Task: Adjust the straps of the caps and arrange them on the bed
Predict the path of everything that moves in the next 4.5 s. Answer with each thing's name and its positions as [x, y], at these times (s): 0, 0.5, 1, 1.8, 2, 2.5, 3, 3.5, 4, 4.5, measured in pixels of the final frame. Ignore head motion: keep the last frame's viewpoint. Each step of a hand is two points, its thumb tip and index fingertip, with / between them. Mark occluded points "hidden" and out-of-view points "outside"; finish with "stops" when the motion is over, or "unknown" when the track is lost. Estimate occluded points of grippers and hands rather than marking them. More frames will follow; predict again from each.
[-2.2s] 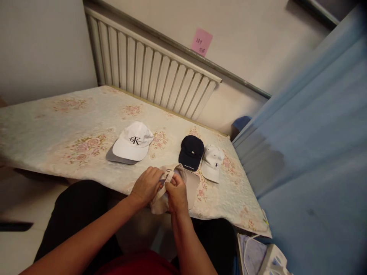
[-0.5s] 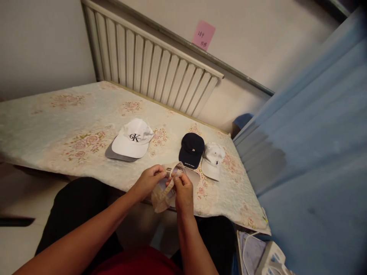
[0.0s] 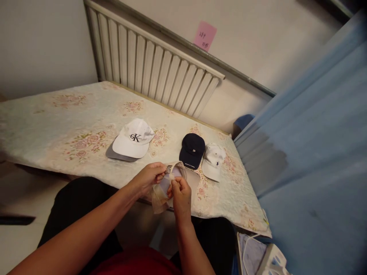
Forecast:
right hand: [174, 179]/[171, 184] [170, 179]/[169, 184] [169, 180]/[167, 184] [169, 179]/[168, 185] [170, 179]/[169, 185] [169, 179]/[168, 185] [169, 178]/[168, 185] [170, 179]/[167, 181] [170, 178]/[170, 179] [169, 178]/[172, 176]

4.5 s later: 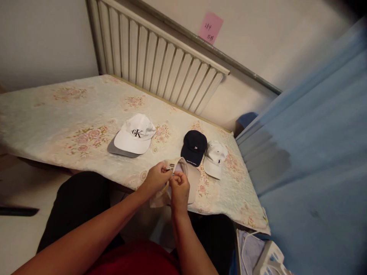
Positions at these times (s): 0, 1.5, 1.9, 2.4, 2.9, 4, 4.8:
left hand: [171, 171]/[167, 172] [165, 164]/[163, 172] [163, 173]/[162, 178] [162, 176]/[162, 177] [164, 181]/[161, 177] [163, 178]/[160, 179] [161, 184]/[157, 184]
right hand: [171, 175]/[174, 173] [170, 170]/[169, 171] [170, 170]/[167, 176] [167, 173]/[165, 176] [167, 173]/[167, 175] [175, 170]/[173, 172] [173, 175]/[172, 178]

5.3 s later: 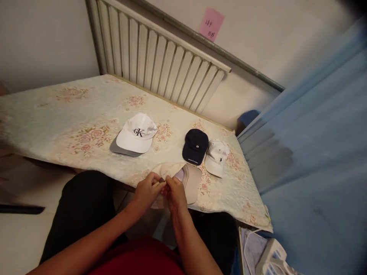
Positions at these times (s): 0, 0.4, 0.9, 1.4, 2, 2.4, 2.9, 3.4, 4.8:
beige baseball cap: [170, 176] [170, 176] [168, 176] [168, 177] [170, 176] [169, 183] [177, 168] [177, 161] [173, 164]
left hand: [164, 183]/[160, 183] [162, 182]/[160, 189] [162, 180]/[159, 188] [162, 178]/[158, 186] [162, 183]/[159, 190] [156, 190]/[151, 175] [160, 173]/[160, 158] [163, 171]/[160, 153] [170, 168]/[170, 169]
right hand: [166, 177]/[167, 181] [166, 178]/[165, 180] [165, 180]/[164, 183] [162, 184]/[160, 181] [167, 177]/[166, 178] [174, 171]/[173, 168] [191, 160]/[191, 157] [185, 163]/[184, 161] [175, 166]/[173, 170]

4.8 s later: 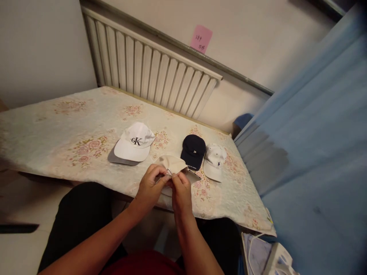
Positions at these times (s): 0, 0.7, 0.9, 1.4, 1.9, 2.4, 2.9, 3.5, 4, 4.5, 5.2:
beige baseball cap: [171, 171] [170, 176] [169, 176] [167, 179] stops
left hand: [168, 176]/[168, 177] [169, 180]/[166, 184] [169, 180]/[166, 186] [167, 180]/[165, 186] [166, 180]/[164, 186] [167, 181]/[164, 187] [165, 180]/[161, 185] [166, 181]/[162, 187] [166, 182]/[163, 188] unknown
right hand: [173, 174]/[171, 178] [173, 181]/[171, 167] [171, 185]/[168, 171] [170, 185]/[174, 184] [170, 184]/[175, 184] [168, 184]/[166, 178] [170, 180]/[170, 171] [170, 181]/[171, 174] stops

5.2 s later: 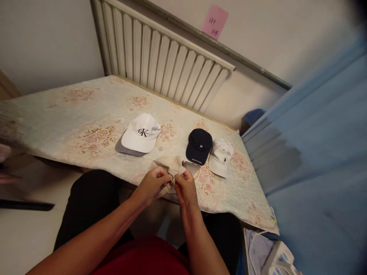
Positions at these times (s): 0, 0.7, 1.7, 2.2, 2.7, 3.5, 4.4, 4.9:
beige baseball cap: [173, 173] [172, 176] [172, 178] [170, 179] [178, 181] [180, 155] [184, 157] [192, 156]
left hand: [172, 176]/[167, 180] [171, 174]/[168, 180] [170, 175]/[167, 181] [169, 176]/[166, 181] [168, 172]/[166, 179] [182, 165]/[180, 151] [184, 155]/[183, 148] [198, 156]/[195, 150]
right hand: [175, 174]/[177, 167] [175, 173]/[174, 168] [175, 175]/[176, 174] [169, 178]/[169, 180] [184, 165]/[183, 162] [190, 161]/[192, 160] [193, 163]/[193, 156] [206, 163]/[203, 159]

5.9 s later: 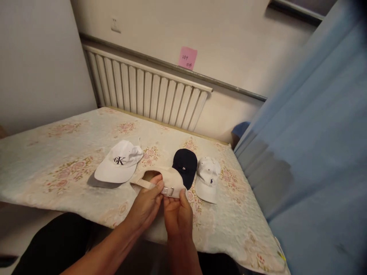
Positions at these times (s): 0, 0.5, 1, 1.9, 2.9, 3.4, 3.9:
beige baseball cap: [163, 179] [163, 181] [159, 182] [159, 185] [158, 186] [160, 186] [161, 191]
left hand: [166, 181]/[166, 174] [158, 185]/[159, 172] [138, 177]/[148, 173] [136, 181]/[147, 172] [131, 178]/[142, 169] [134, 180]/[145, 171] [144, 186]/[153, 177]
right hand: [182, 187]/[177, 185] [175, 190]/[175, 184] [171, 194]/[173, 189] [186, 197]/[180, 189] [186, 198]/[182, 190] [191, 197]/[186, 190] [174, 206]/[170, 188]

